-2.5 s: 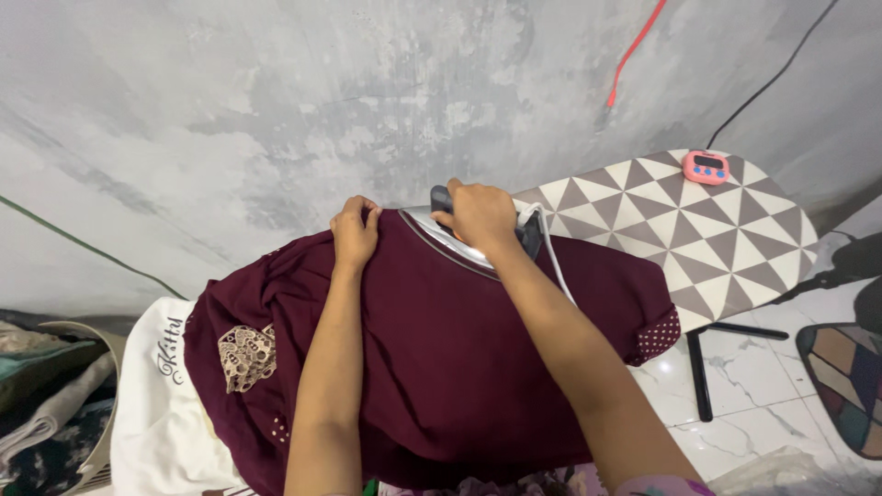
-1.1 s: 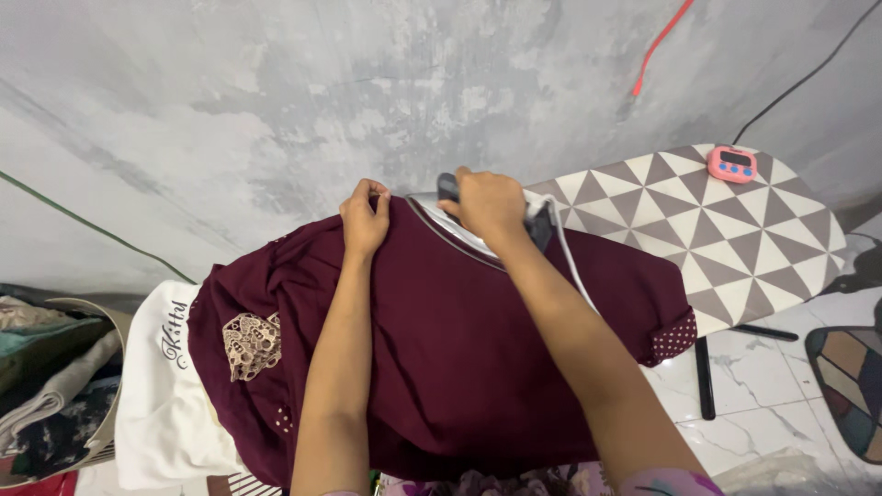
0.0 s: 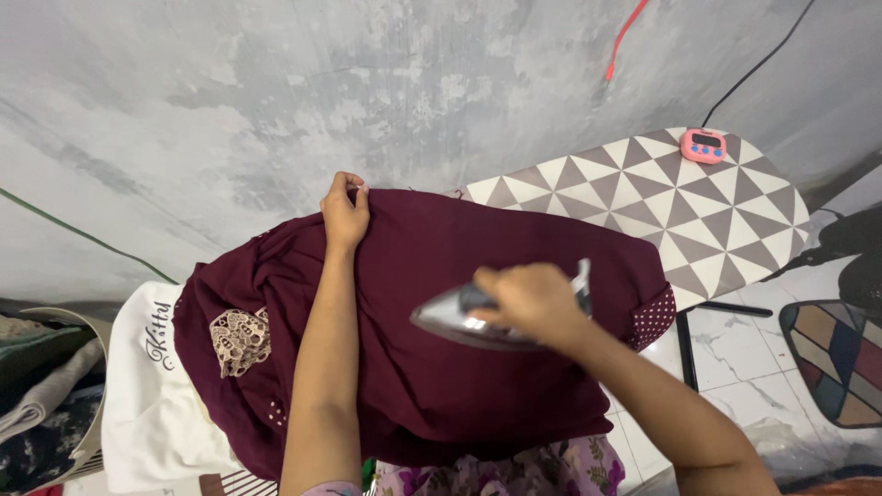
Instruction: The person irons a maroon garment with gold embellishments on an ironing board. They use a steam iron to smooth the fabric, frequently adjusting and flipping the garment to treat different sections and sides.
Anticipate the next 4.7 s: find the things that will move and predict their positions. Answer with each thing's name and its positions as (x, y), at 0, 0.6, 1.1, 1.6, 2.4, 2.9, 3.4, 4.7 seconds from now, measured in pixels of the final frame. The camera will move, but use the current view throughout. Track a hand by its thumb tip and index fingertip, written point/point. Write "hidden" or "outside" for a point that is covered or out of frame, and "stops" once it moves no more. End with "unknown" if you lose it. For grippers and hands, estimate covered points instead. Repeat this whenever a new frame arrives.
steam iron: (496, 314) (527, 280) (456, 222) (468, 307) (536, 282) (469, 220) (445, 251) (510, 305)
left hand: (363, 185)/(357, 182) (372, 191)/(366, 180) (364, 186)/(357, 175) (342, 176)/(341, 170) (383, 324)/(363, 250) (382, 328)/(356, 249) (341, 300)/(354, 250) (344, 299)/(354, 249)
right hand: (472, 320)/(493, 291) (501, 287)/(522, 259) (418, 209)/(447, 188) (439, 323)/(453, 289) (504, 285)/(521, 252) (430, 204)/(458, 183) (416, 258)/(433, 232) (480, 303)/(504, 276)

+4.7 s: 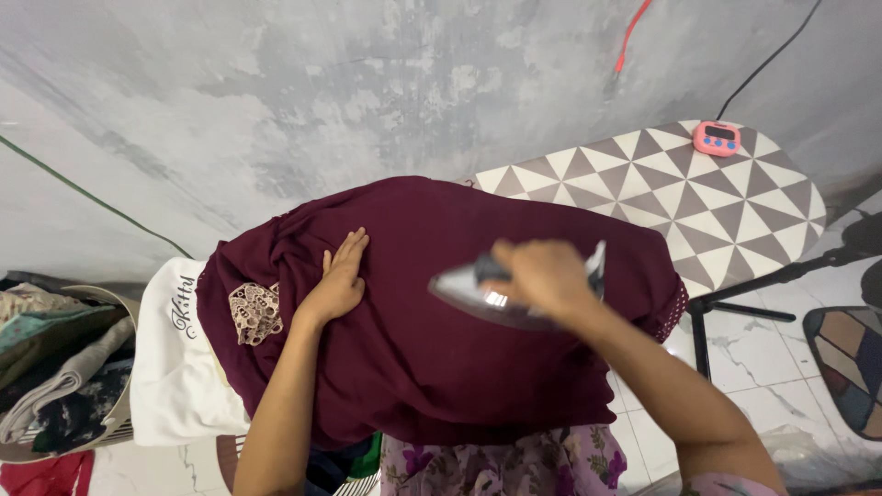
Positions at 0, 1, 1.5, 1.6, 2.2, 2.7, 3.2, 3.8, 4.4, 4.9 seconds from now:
steam iron: (514, 291) (763, 171) (766, 180) (769, 182) (779, 182) (779, 182) (779, 182) (788, 183) (698, 315) (604, 285)
maroon garment with gold embellishments: (434, 311) (445, 322) (445, 329) (446, 329) (443, 321) (460, 324) (485, 352) (436, 331) (450, 325) (452, 330)
left hand: (356, 284)/(367, 236) (545, 341)/(521, 285) (567, 372)/(554, 316) (562, 370)/(553, 319) (412, 220)/(408, 196) (405, 211)/(393, 202) (416, 209)/(415, 202) (440, 193)/(430, 193) (467, 175)/(451, 171) (450, 182)/(442, 168)
right hand: (485, 289)/(510, 264) (831, 178)/(807, 182) (793, 196)/(790, 195) (784, 204)/(799, 198) (669, 268)/(691, 252) (764, 334)/(792, 323) unknown

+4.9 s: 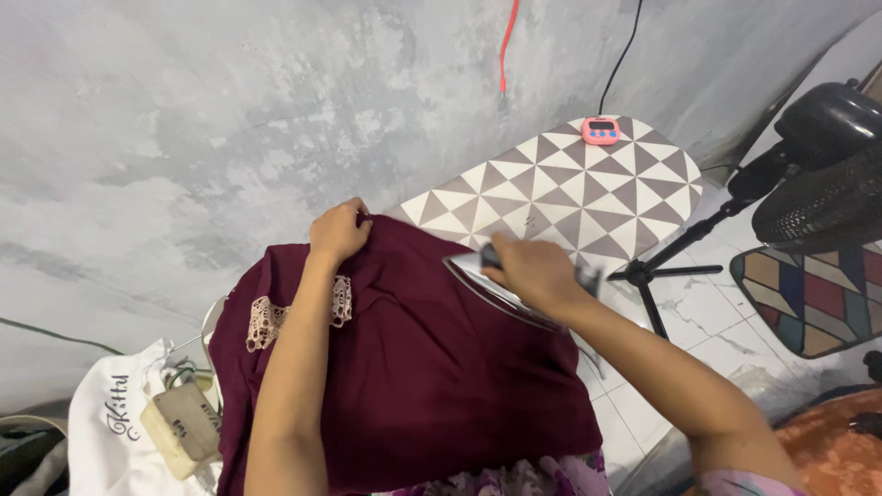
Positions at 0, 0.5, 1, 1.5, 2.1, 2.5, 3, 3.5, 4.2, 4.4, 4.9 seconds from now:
steam iron: (515, 287) (460, 245) (511, 295) (473, 256) (464, 260) (533, 312) (540, 310) (491, 290) (444, 333) (444, 307) (411, 305)
maroon garment with gold embellishments: (402, 365) (411, 360) (394, 366) (394, 354) (393, 362) (396, 363) (399, 359) (386, 367) (374, 367) stops
left hand: (371, 226)/(361, 214) (310, 258)/(309, 244) (344, 202)/(322, 158) (369, 349)/(373, 332) (345, 372)/(321, 365) (330, 310)/(289, 275) (273, 266)/(262, 245) (387, 409)/(385, 380) (370, 426)/(370, 409) (372, 432)/(363, 413) (351, 364)/(295, 332)
right hand: (483, 273)/(501, 251) (422, 232)/(440, 212) (484, 283)/(505, 263) (437, 241)/(456, 221) (428, 249)/(445, 227) (507, 301)/(529, 277) (515, 297)/(542, 276) (462, 277)/(486, 256) (427, 338)/(436, 306) (416, 308)/(429, 279) (395, 316)/(397, 286)

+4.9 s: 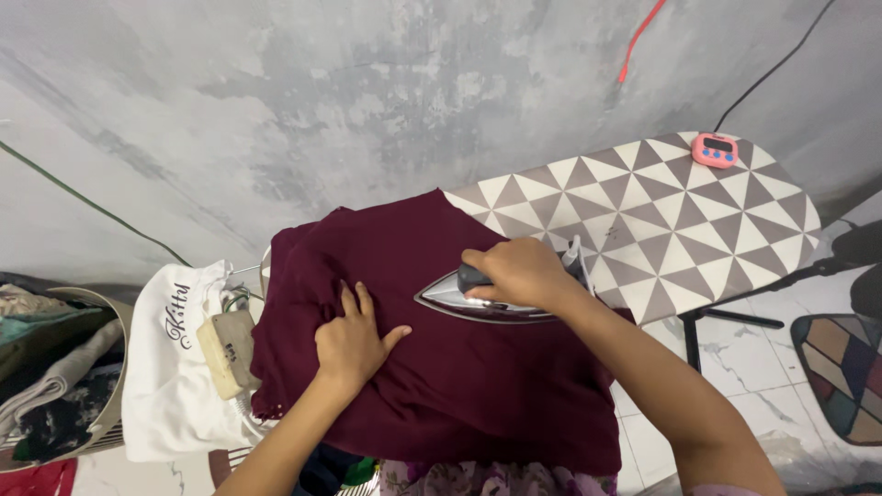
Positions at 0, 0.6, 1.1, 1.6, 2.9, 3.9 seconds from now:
steam iron: (496, 291) (467, 245) (454, 259) (443, 239) (467, 277) (415, 234)
left hand: (409, 329)/(360, 283) (383, 320)/(348, 285) (380, 318)/(347, 284) (379, 319)/(348, 284) (376, 319)/(346, 285) (367, 313)/(332, 284)
right hand: (471, 296)/(478, 265) (434, 241)/(449, 217) (421, 249)/(439, 226) (410, 227)/(427, 207) (436, 267)/(455, 243) (381, 232)/(392, 206)

